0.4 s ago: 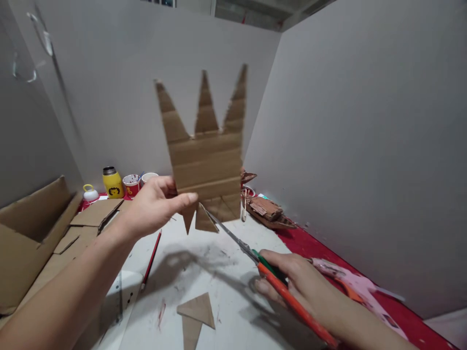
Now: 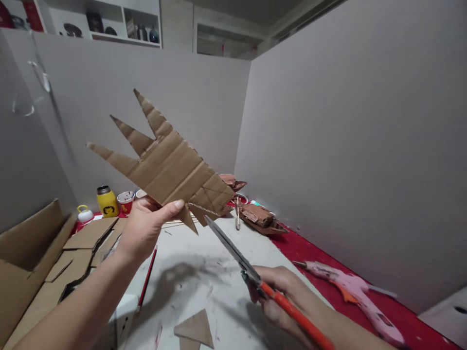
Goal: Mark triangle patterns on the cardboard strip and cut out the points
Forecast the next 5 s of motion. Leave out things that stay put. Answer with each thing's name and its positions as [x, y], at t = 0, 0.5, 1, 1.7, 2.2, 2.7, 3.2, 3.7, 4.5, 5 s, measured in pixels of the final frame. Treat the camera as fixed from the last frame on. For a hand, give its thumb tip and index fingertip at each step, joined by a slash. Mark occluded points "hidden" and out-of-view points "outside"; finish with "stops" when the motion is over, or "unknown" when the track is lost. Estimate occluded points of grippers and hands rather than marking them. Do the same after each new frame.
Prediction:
spiked cardboard cutout: [169, 170] [177, 178] [166, 172] [173, 174] [164, 167] [221, 220] [233, 211] [234, 219] [234, 218] [234, 222]
scissors with orange and green handles: [261, 286] [259, 275] [262, 272] [258, 276] [271, 284] [286, 247] [298, 240] [301, 246] [303, 246] [297, 245]
small triangular cardboard scrap: hidden hidden hidden hidden hidden hidden [227, 253] [228, 265] [227, 268] hidden
left hand: [184, 200]/[182, 199] [193, 207]/[184, 215] [188, 201]/[183, 205] [194, 205]/[189, 214] [176, 195]/[166, 202] [221, 243]/[226, 233] [228, 263]/[234, 246] [239, 260]/[238, 269] [240, 264]/[236, 272] [243, 264]/[232, 277]
right hand: [259, 306]/[269, 307] [250, 284]/[268, 305] [259, 280]/[267, 303] [257, 269]/[262, 317] [277, 301]/[287, 313] [259, 259]/[249, 255] [262, 245]/[264, 244] [266, 255]/[266, 253] [267, 253]/[273, 252] [268, 255]/[278, 256]

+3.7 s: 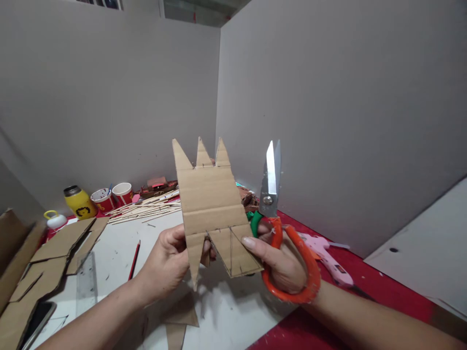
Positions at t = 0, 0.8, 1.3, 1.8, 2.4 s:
small triangular cardboard scrap: [207, 253] [206, 256] hidden hidden [190, 270]
left hand: [216, 246]/[217, 254] [219, 249]/[215, 258] [221, 250]/[211, 264] [219, 244]/[217, 255] [214, 240]/[209, 260]
right hand: [243, 236]/[243, 234] [244, 234]/[250, 231] [245, 235]/[255, 234] [242, 235]/[246, 239] [243, 237]/[247, 238]

